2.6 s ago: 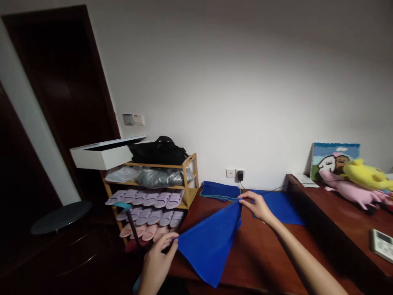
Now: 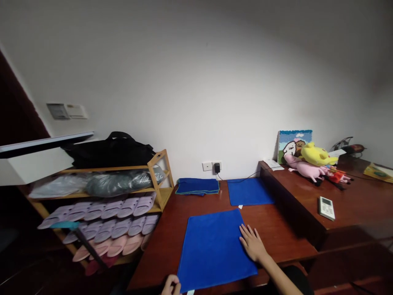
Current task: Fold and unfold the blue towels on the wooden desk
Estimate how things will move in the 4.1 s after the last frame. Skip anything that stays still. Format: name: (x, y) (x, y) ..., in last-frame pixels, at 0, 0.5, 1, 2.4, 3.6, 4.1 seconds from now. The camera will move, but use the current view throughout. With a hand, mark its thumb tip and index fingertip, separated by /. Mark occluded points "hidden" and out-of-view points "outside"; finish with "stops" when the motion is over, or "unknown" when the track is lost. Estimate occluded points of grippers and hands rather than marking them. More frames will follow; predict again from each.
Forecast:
blue square towel: (215, 248) (216, 234) (220, 241) (227, 212) stops
right hand: (240, 237)/(239, 226) (233, 218)/(235, 211) (243, 228)/(245, 219) (237, 215)/(239, 208) (234, 215)/(236, 207) (234, 215)/(235, 207)

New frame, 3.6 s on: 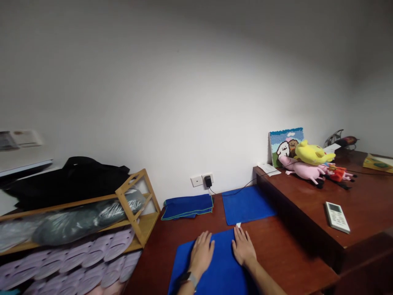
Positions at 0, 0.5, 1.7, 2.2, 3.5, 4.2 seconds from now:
left hand: (212, 241)/(211, 233) (224, 245)/(220, 235) (233, 244)/(230, 234) (190, 264)/(185, 250) (190, 285)/(185, 268) (224, 287)/(219, 265)
right hand: (233, 240)/(234, 228) (233, 240)/(234, 228) (234, 241)/(233, 229) (233, 240)/(234, 229) (237, 260)/(238, 245) (240, 277)/(240, 257)

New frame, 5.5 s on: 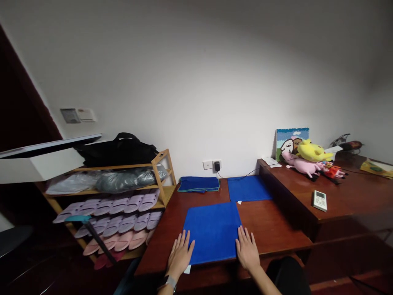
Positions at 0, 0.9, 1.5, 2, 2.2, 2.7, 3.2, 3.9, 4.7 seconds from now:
left hand: (193, 242)/(187, 231) (220, 234)/(215, 223) (198, 236)/(193, 226) (195, 238)/(189, 228) (195, 238)/(189, 228) (195, 238)/(189, 227) (226, 222)/(223, 213) (196, 227)/(192, 218) (196, 228)/(192, 219)
right hand: (236, 239)/(239, 228) (236, 239)/(237, 228) (237, 239)/(237, 228) (235, 229)/(236, 220) (233, 225)/(235, 216) (233, 225)/(235, 216) (233, 225)/(234, 215) (233, 220)/(235, 215) (230, 210)/(233, 203)

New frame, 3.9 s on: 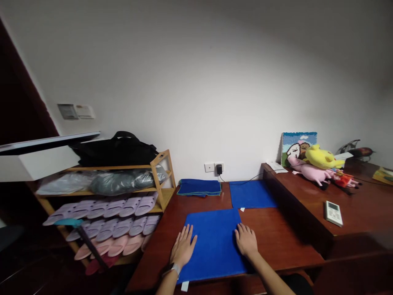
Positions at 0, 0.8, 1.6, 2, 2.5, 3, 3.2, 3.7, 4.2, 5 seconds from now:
left hand: (196, 236)/(192, 225) (195, 237)/(191, 226) (226, 223)/(223, 214) (226, 218)/(222, 211) (200, 217)/(195, 210) (200, 217)/(195, 211) (200, 217)/(195, 210) (232, 220)/(230, 213) (198, 229)/(194, 219) (197, 228)/(193, 220)
right hand: (237, 229)/(238, 223) (233, 218)/(236, 210) (233, 217)/(234, 208) (234, 217)/(235, 209) (233, 217)/(235, 209) (233, 217)/(235, 209) (233, 217)/(235, 209) (234, 216)/(235, 209) (234, 216)/(235, 209) (236, 227)/(238, 218)

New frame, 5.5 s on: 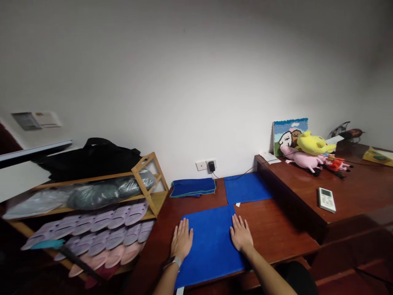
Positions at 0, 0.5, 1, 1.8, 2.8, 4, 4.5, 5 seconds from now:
left hand: (193, 229)/(190, 219) (220, 235)/(218, 223) (196, 241)/(193, 229) (210, 237)/(207, 224) (196, 249)/(189, 236) (215, 252)/(211, 237) (196, 255)/(189, 241) (195, 256)/(189, 242)
right hand: (231, 227)/(233, 216) (232, 227)/(233, 216) (232, 228)/(233, 217) (232, 235)/(234, 223) (233, 241)/(236, 228) (234, 246)/(235, 232) (234, 247)/(236, 233) (232, 234)/(235, 222)

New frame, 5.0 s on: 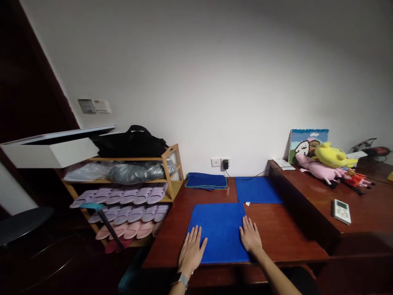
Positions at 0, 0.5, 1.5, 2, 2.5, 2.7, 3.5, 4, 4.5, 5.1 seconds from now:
left hand: (206, 238)/(201, 226) (194, 238)/(188, 228) (203, 226)/(199, 217) (203, 227)/(197, 217) (201, 228)/(197, 217) (211, 222)/(208, 212) (202, 220)/(197, 212) (201, 222)/(198, 212) (201, 222)/(197, 213) (237, 210)/(235, 203)
right hand: (240, 226)/(243, 217) (241, 225)/(243, 216) (241, 226)/(244, 216) (240, 217)/(243, 208) (238, 217)/(241, 208) (238, 216)/(241, 208) (238, 217)/(241, 209) (237, 208)/(238, 201) stops

